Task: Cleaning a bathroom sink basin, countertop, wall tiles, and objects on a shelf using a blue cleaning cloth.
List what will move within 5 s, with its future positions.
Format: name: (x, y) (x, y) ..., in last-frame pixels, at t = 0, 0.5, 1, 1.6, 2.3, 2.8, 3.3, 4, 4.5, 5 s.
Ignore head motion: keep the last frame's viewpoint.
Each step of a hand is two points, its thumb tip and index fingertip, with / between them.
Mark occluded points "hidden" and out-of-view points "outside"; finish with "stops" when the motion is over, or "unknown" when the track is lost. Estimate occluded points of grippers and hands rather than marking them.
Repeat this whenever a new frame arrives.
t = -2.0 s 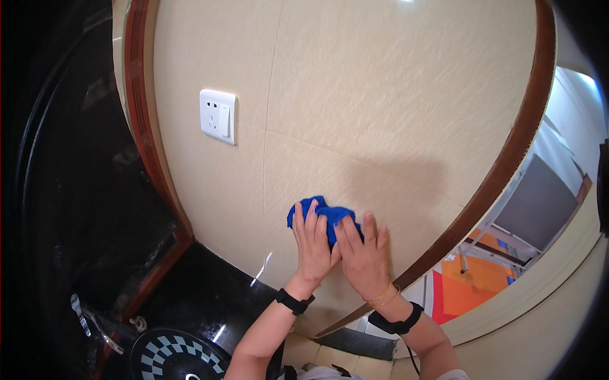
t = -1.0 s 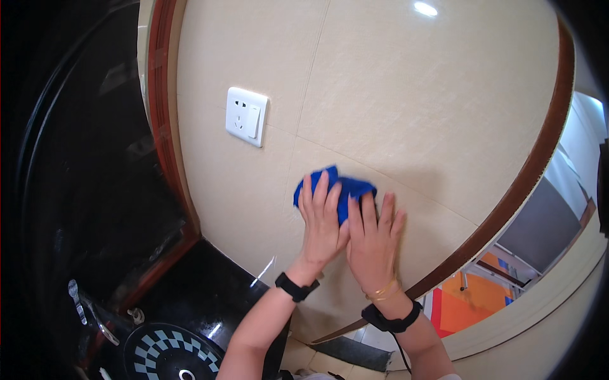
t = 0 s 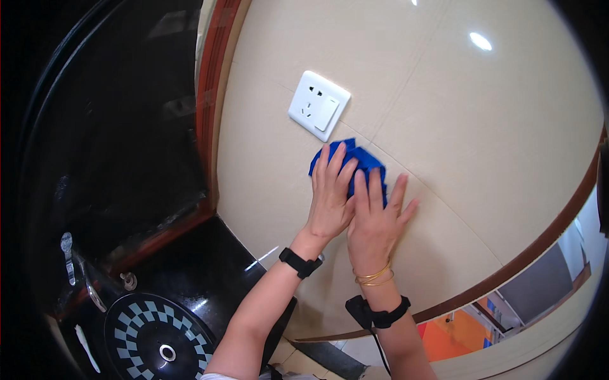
blue cleaning cloth: (349, 169) (300, 156) (248, 163) (235, 167) (298, 122) (326, 132) (314, 150) (300, 88) (357, 242) (357, 314)
left hand: (359, 189)/(351, 159) (306, 175)/(292, 150) (262, 178)/(244, 161) (250, 178)/(235, 166) (304, 133)/(288, 113) (331, 141)/(322, 127) (320, 162)/(307, 143) (301, 108)/(295, 83) (362, 252)/(366, 244) (351, 315)/(357, 303)
right hand: (359, 202)/(361, 176) (304, 187)/(304, 162) (254, 186)/(250, 165) (244, 189)/(240, 170) (299, 163)/(292, 136) (336, 163)/(340, 139) (318, 173)/(326, 147) (307, 110)/(316, 84) (369, 270)/(375, 253) (364, 325)/(373, 306)

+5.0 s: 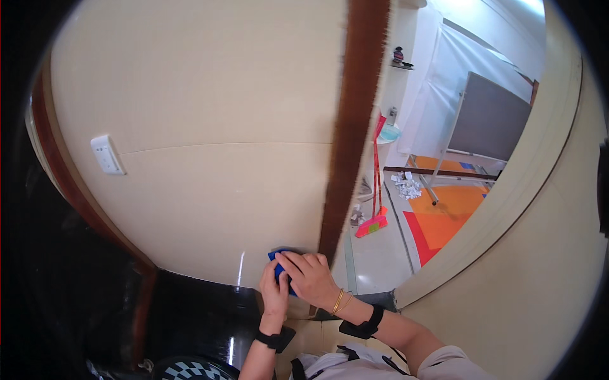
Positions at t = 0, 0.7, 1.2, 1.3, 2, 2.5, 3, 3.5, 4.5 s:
blue cleaning cloth: (282, 270) (380, 279) (364, 251) (358, 241) (373, 195) (381, 179) (388, 153) (388, 144) (396, 135)
left hand: (284, 272)/(279, 259) (373, 268)/(376, 269) (355, 241)/(359, 245) (349, 231)/(353, 235) (366, 186)/(369, 191) (375, 171)/(377, 175) (384, 147)/(385, 151) (386, 139)/(384, 143) (392, 134)/(390, 138)
right hand: (295, 276)/(282, 256) (442, 294)/(444, 286) (434, 271)/(434, 264) (430, 257)/(431, 251) (439, 191)/(440, 188) (444, 177)/(444, 177) (431, 148)/(431, 148) (416, 137)/(415, 137) (396, 129)/(394, 130)

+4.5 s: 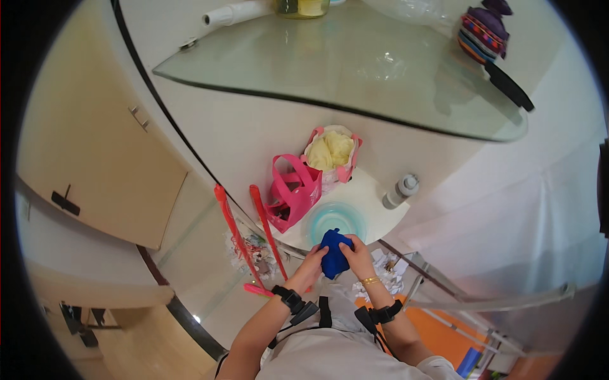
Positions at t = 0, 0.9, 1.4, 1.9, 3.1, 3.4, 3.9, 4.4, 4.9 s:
blue cleaning cloth: (334, 253) (326, 234) (336, 236) (337, 234) (329, 233) (343, 239) (344, 239) (339, 237) (337, 233)
left hand: (327, 246)/(328, 243) (323, 241)/(323, 242) (323, 234)/(324, 235) (318, 235)/(315, 234) (323, 240)/(331, 245) (325, 232)/(336, 233) (329, 228)/(335, 232) (327, 229)/(335, 233) (326, 239)/(319, 238)
right hand: (340, 244)/(342, 238) (340, 249)/(330, 239) (346, 231)/(339, 231) (353, 225)/(347, 219) (344, 233)/(334, 226) (354, 243)/(341, 236) (344, 223)/(344, 225) (334, 223)/(337, 227) (343, 223)/(340, 218)

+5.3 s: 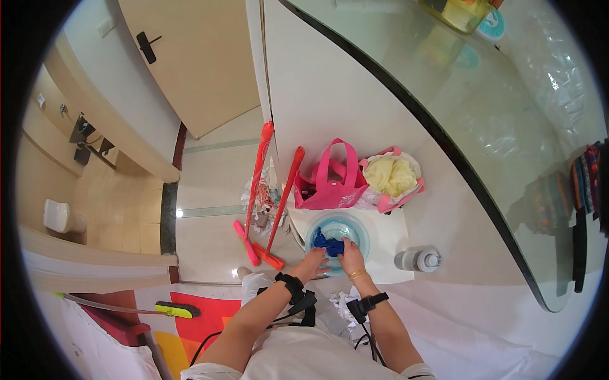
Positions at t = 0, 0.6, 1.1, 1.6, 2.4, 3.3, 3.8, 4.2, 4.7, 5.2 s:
blue cleaning cloth: (330, 245) (336, 258) (330, 253) (337, 258) (338, 256) (338, 260) (339, 256) (336, 254) (343, 252) (340, 250)
left hand: (325, 246)/(323, 248) (335, 247)/(335, 252) (322, 235)/(327, 238) (338, 243)/(337, 251) (342, 272)/(342, 266) (344, 259)/(342, 265) (349, 266)/(342, 266) (347, 265)/(333, 252) (335, 262)/(339, 238) (342, 251)/(344, 256)
right hand: (341, 254)/(342, 238) (345, 265)/(346, 255) (346, 250)/(339, 251) (346, 248)/(344, 252) (332, 238)/(337, 248) (339, 235)/(340, 242) (331, 236)/(336, 244) (335, 232)/(337, 242) (348, 230)/(343, 236) (358, 228)/(342, 226)

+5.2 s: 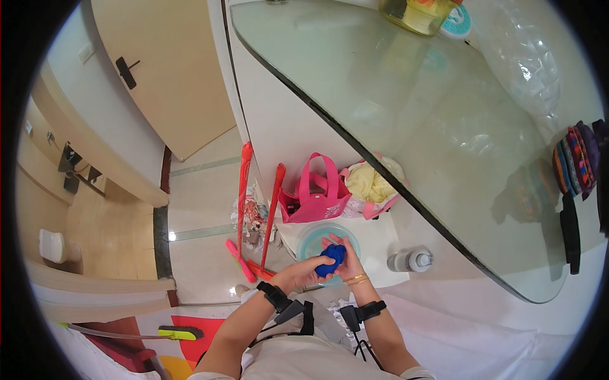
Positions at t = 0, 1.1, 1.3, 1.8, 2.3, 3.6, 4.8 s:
blue cleaning cloth: (331, 259) (333, 265) (330, 265) (330, 264) (315, 262) (295, 67) (520, 255)
left hand: (333, 260)/(335, 264) (340, 276)/(328, 265) (339, 273)/(325, 263) (334, 276)/(324, 259) (316, 250)/(316, 248) outside (456, 266)/(509, 216)
right hand: (346, 236)/(330, 236) (335, 239)/(330, 243) (335, 239)/(331, 243) (339, 253)/(337, 254) (319, 277)/(328, 269) (445, 33)/(475, 16) (463, 293)/(528, 221)

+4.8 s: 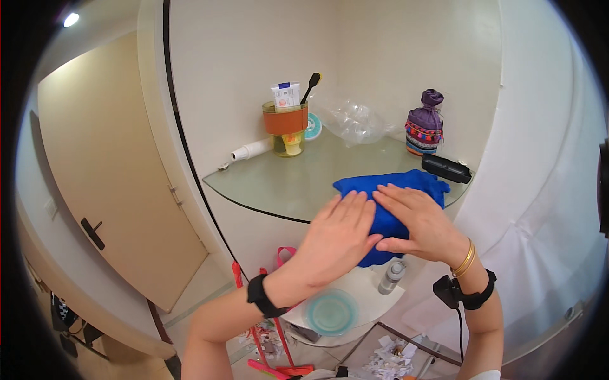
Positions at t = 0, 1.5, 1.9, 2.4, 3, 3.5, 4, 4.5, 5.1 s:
blue cleaning cloth: (390, 209) (399, 210) (380, 206) (383, 197) (401, 197) stops
black case: (446, 169) (444, 169) (348, 145) (315, 160) (319, 160) stops
clear plastic bag: (354, 122) (354, 122) (354, 122) (354, 122) (358, 120) (363, 105) (366, 97) (356, 90) (361, 106)
left hand: (369, 237)/(368, 202) (429, 180)/(438, 154) (342, 165)/(333, 135) (306, 177)/(306, 150) (342, 167)/(350, 147) (344, 104)/(342, 79) (344, 88)/(329, 62) (326, 84)/(320, 72) (362, 108)/(355, 89)
right hand: (377, 242)/(380, 196) (372, 235)/(380, 196) (352, 220)/(355, 185) (362, 195)/(360, 173) (386, 195)/(383, 173) unknown

